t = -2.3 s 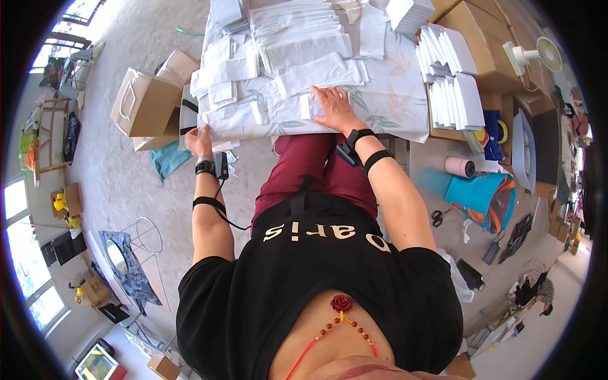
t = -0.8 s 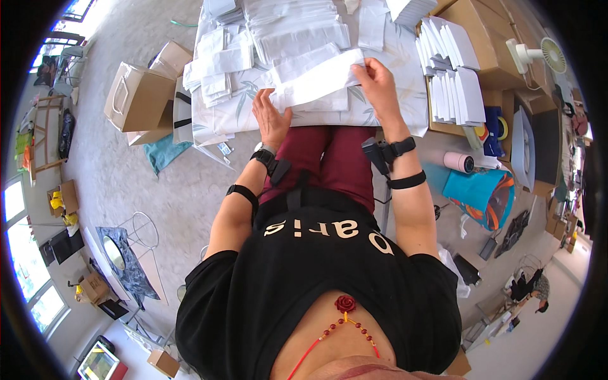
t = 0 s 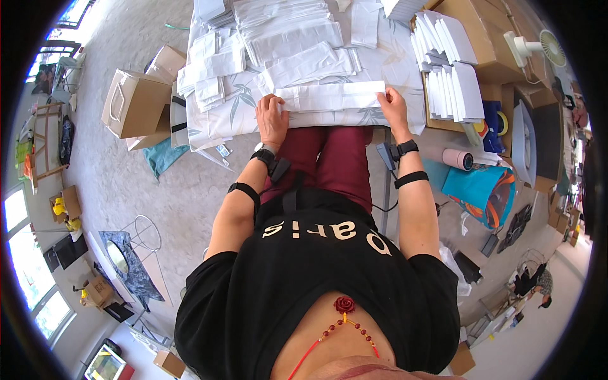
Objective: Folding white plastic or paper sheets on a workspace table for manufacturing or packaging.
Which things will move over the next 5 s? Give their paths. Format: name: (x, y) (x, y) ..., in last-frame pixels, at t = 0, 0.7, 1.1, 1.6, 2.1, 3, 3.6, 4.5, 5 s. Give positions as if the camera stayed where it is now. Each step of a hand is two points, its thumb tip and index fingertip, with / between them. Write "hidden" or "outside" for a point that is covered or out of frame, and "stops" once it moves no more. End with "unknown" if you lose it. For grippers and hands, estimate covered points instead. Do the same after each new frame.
thin white sheet strip: (328, 96) (326, 98) (331, 98) (328, 97) (334, 96) (333, 96) (335, 96) (348, 95) (348, 95)
left hand: (283, 111)/(281, 102) (283, 111)/(281, 103) (282, 110)/(280, 103) (274, 99)/(275, 99) (286, 98)/(288, 94) (319, 101)/(306, 92) (317, 108)/(302, 86) (311, 82)/(311, 73) (318, 62)/(314, 61)
right hand: (376, 93)/(378, 95) (339, 93)/(339, 83) (306, 101)/(305, 94) (300, 108)/(299, 91) (299, 110)/(297, 91) (339, 93)/(345, 84) (337, 100)/(342, 87) (324, 103)/(324, 97) (323, 105)/(323, 99)

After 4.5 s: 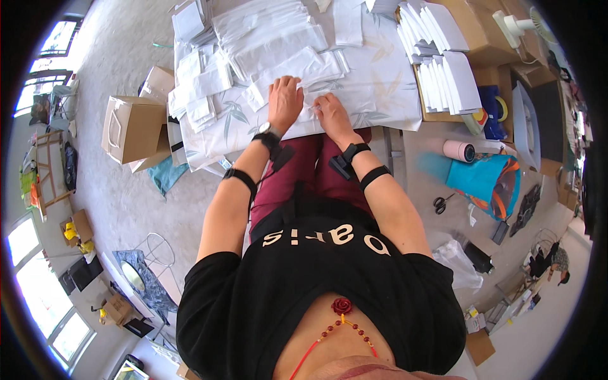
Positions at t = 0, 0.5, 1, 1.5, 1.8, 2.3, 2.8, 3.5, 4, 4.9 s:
thin white sheet strip: (288, 68) (298, 63) (264, 83) (288, 95) (282, 107) (281, 109) (283, 106) (263, 111) (265, 111) (274, 107)
left hand: (301, 90)/(300, 81) (306, 68)/(302, 66) (258, 81)/(257, 80) (283, 104)/(281, 101) (281, 105)/(279, 104) (279, 106)/(277, 105) (278, 106)/(277, 106) (220, 109)/(222, 107) (210, 123)/(206, 127) (260, 117)/(231, 103)
right hand: (317, 110)/(316, 103) (316, 111)/(316, 105) (317, 111)/(316, 104) (292, 103)/(291, 96) (286, 107)/(285, 100) (285, 106)/(285, 102) (290, 103)/(291, 101) (303, 101)/(303, 98) (318, 105)/(319, 101) (314, 94)/(316, 73)

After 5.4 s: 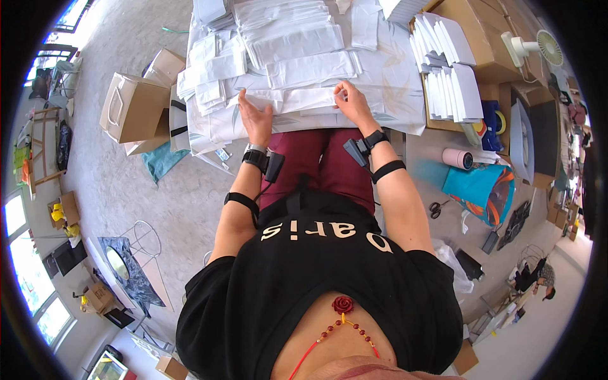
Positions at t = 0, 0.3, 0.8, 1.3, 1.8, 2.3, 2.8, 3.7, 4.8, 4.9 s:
left hand: (268, 106)/(243, 90) (268, 105)/(244, 89) (268, 107)/(245, 90) (269, 106)/(246, 91) (268, 107)/(248, 90) (267, 107)/(248, 91) (263, 110)/(245, 94) (239, 120)/(222, 116) unknown
right hand: (335, 98)/(336, 91) (332, 95)/(336, 80) (340, 101)/(340, 90) (341, 110)/(340, 108) (339, 104)/(341, 104) (339, 106)/(339, 96) (338, 103)/(338, 90) (337, 106)/(348, 85) (375, 103)/(378, 100) (375, 103)/(379, 99)

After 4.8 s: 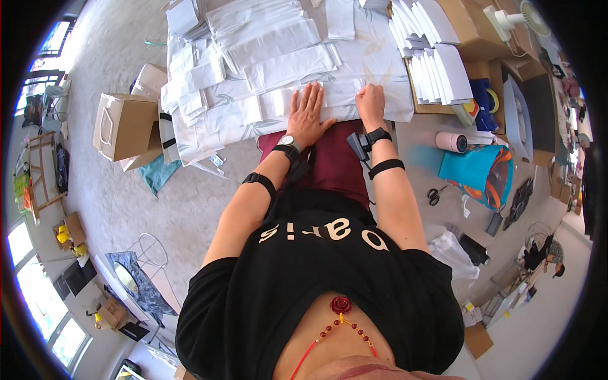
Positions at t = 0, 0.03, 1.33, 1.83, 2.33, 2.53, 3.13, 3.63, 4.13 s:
thin white sheet strip: (340, 92) (340, 92) (335, 88) (307, 89) (308, 97) (307, 97) (306, 97) (300, 98) (300, 98)
thin white sheet strip: (266, 105) (266, 105) (266, 105) (266, 105) (266, 105) (266, 105) (266, 105) (266, 105) (241, 117)
right hand: (360, 93)/(363, 90) (360, 93)/(364, 89) (348, 83)/(354, 77) (311, 89)/(316, 80) (328, 91)/(332, 82) (329, 91)/(330, 85) (322, 93)/(321, 87) (323, 104)/(319, 87) (319, 100)/(321, 79)

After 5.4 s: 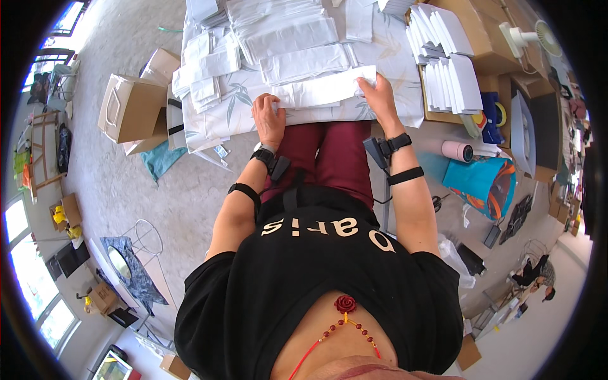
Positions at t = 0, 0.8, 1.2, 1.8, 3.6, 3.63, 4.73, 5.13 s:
thin white sheet strip: (323, 90) (323, 93) (325, 94) (332, 92) (326, 92) (327, 91) (337, 94) (346, 94)
left hand: (279, 109)/(276, 101) (281, 110)/(277, 102) (282, 110)/(278, 101) (282, 109)/(278, 101) (319, 95)/(306, 87) (321, 95)/(306, 85) (320, 118)/(308, 89) (319, 71)/(320, 64)
right hand: (359, 78)/(358, 77) (369, 88)/(375, 83) (370, 90)/(380, 82) (301, 96)/(298, 89) (334, 92)/(336, 85) (336, 91)/(339, 86) (322, 99)/(321, 94) (319, 99)/(320, 97)

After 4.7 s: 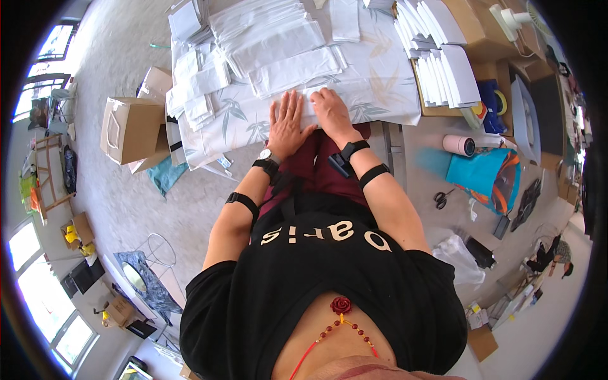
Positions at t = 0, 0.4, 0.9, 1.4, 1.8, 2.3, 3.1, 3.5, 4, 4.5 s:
thin white sheet strip: (294, 69) (293, 65) (295, 69) (298, 64) (279, 65) (229, 88) (276, 99) (236, 100) (219, 85) (245, 98)
thin white sheet strip: hidden hidden hidden hidden hidden hidden (277, 100) (252, 90) (286, 75) (289, 74)
left hand: (315, 125)/(301, 97) (309, 78)/(309, 71) (320, 67)/(317, 67) (317, 66)/(314, 63) (271, 63)/(272, 61) (229, 90)/(226, 88) (276, 105)/(274, 104) (228, 102)/(226, 101) (218, 98)/(215, 95) (244, 102)/(242, 101)
right hand: (316, 106)/(314, 101) (313, 106)/(313, 103) (313, 105)/(314, 103) (314, 106)/(314, 104) (314, 106)/(313, 104) (296, 104)/(295, 96) (288, 104)/(290, 100) (262, 88)/(261, 87) (310, 63)/(319, 57) (249, 104)/(250, 97)

